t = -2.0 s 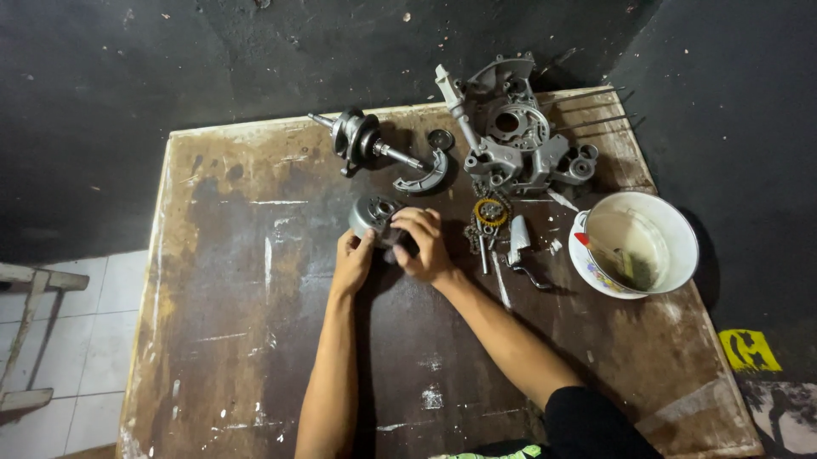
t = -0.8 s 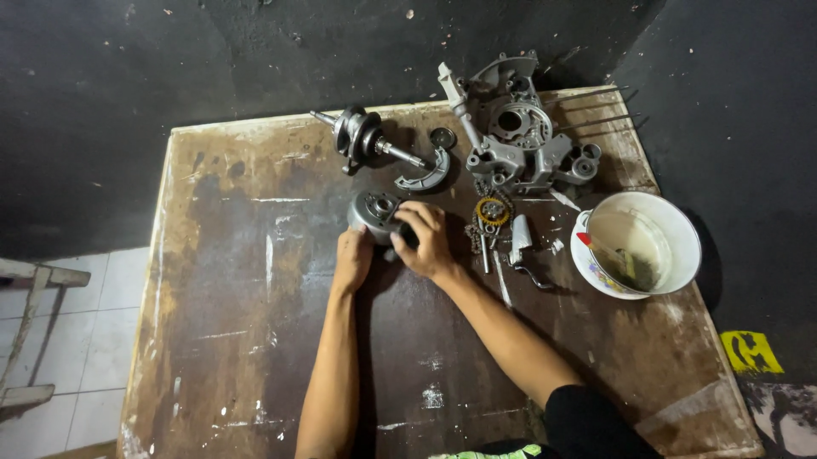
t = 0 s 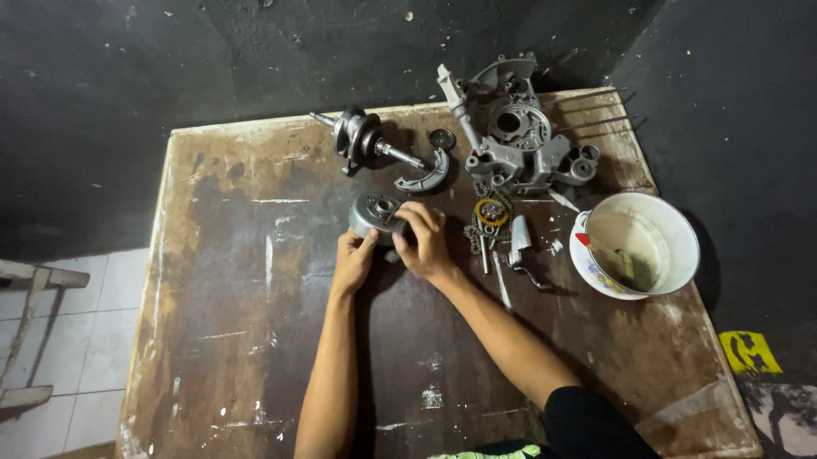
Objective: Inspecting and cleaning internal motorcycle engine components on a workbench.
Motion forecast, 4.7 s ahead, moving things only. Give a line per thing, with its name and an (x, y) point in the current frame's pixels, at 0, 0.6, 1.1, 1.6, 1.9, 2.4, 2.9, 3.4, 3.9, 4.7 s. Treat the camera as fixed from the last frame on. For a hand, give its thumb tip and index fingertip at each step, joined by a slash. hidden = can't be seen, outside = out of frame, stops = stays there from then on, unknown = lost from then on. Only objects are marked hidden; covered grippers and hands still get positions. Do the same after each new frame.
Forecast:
left hand: (376, 229)/(381, 223) (372, 226)/(383, 226) (357, 223)/(377, 227) (357, 221)/(377, 225) (357, 222)/(375, 230) (367, 227)/(379, 231) (382, 234)/(382, 226) (363, 227)/(376, 225) (381, 233)/(384, 230) (378, 228)/(384, 226)

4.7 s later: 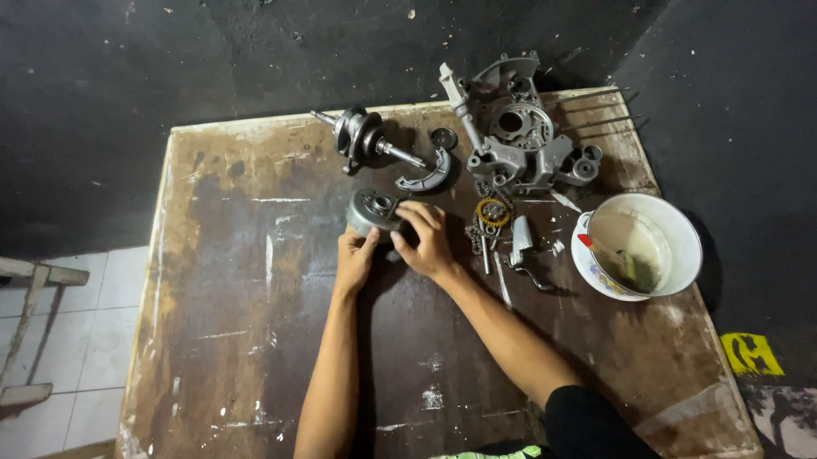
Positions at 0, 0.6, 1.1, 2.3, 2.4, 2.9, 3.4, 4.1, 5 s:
left hand: (377, 228)/(383, 226) (363, 225)/(375, 214) (385, 237)/(388, 234) (384, 235)/(386, 232) (382, 234)/(384, 233) (382, 233)/(384, 232) (381, 233)/(384, 232) (376, 230)/(381, 228) (360, 223)/(375, 218)

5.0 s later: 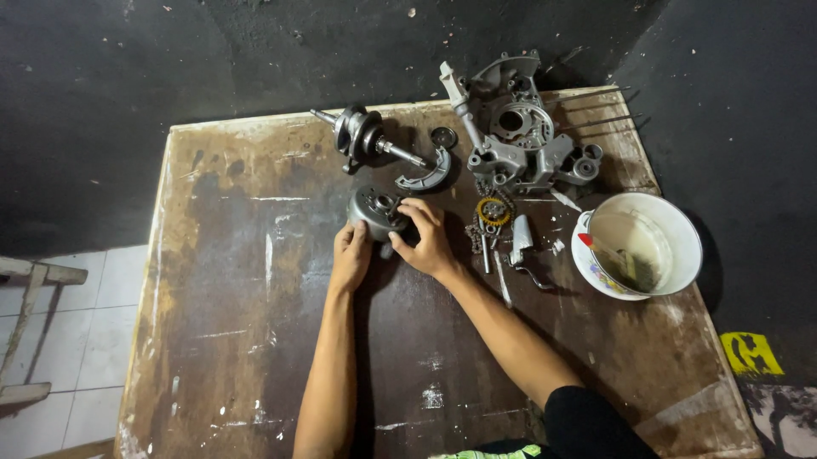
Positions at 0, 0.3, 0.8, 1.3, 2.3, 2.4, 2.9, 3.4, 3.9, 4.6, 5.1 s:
small dark piece of sandpaper: (406, 226) (394, 228) (405, 224) (408, 228) (405, 226) (406, 226) (395, 229) (402, 227) (390, 229) (397, 229) (404, 221)
left hand: (361, 221)/(376, 216) (379, 231)/(385, 227) (372, 226)/(384, 225) (379, 233)/(384, 230) (375, 230)/(381, 225) (375, 230)/(381, 226) (373, 228)/(379, 222) (363, 224)/(377, 222) (355, 223)/(369, 222) (380, 234)/(383, 228) (374, 229)/(382, 227)

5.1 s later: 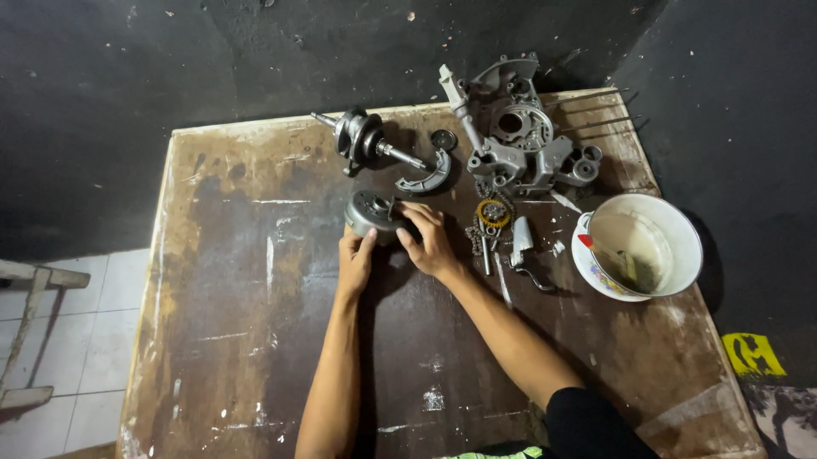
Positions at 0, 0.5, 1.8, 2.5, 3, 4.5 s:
right hand: (399, 231)/(400, 209) (402, 241)/(400, 219) (394, 248)/(397, 219) stops

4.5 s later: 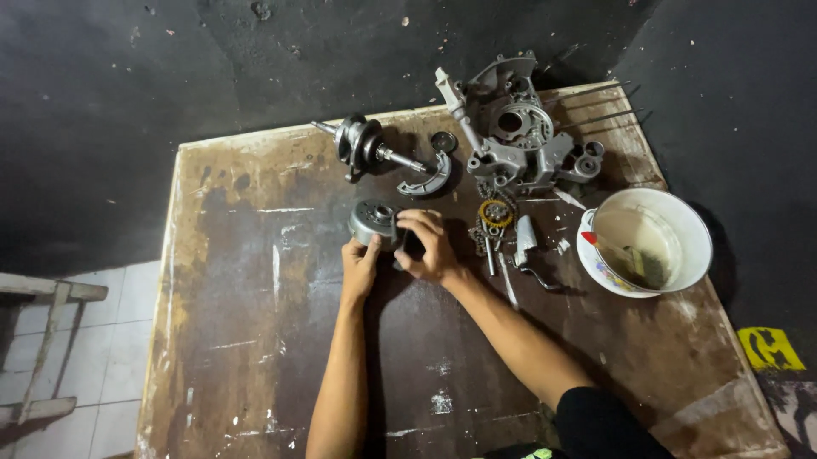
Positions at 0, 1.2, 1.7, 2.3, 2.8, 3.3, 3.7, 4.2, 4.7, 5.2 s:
right hand: (396, 254)/(400, 225) (409, 232)/(404, 211) (401, 248)/(399, 221) (396, 251)/(398, 223) (390, 250)/(403, 210) (389, 253)/(398, 219) (395, 246)/(402, 214) (391, 263)/(394, 228) (394, 250)/(401, 216) (391, 251)/(399, 218)

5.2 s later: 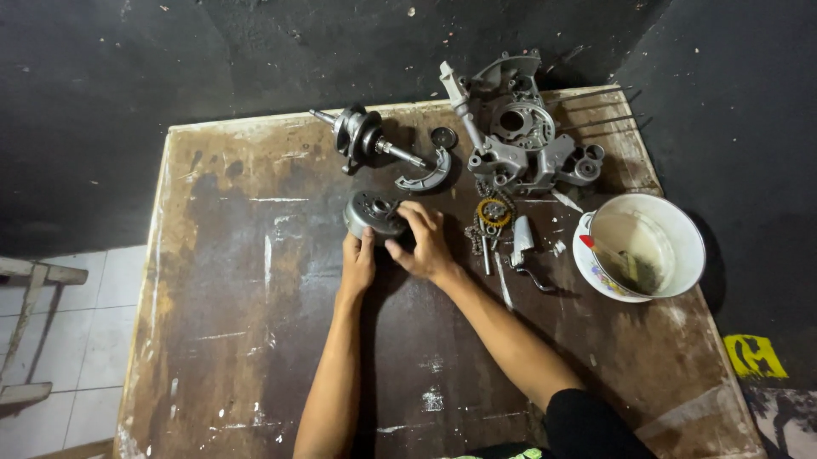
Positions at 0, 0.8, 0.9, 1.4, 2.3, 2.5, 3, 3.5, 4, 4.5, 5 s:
left hand: (368, 227)/(377, 217) (369, 228)/(378, 219) (367, 228)/(377, 218) (368, 229)/(378, 219) (371, 228)/(379, 222) (375, 230)/(379, 222) (386, 236)/(388, 228) (394, 245)/(390, 235) (381, 234)/(382, 231) (361, 226)/(370, 229) (357, 226)/(365, 220)
right hand: (389, 245)/(397, 211) (385, 250)/(397, 214) (385, 253)/(394, 219) (388, 245)/(398, 210) (391, 240)/(401, 207) (391, 255)/(394, 221) (402, 230)/(403, 213) (398, 246)/(398, 225) (399, 226)/(402, 211) (388, 249)/(391, 231) (390, 238)/(394, 220)

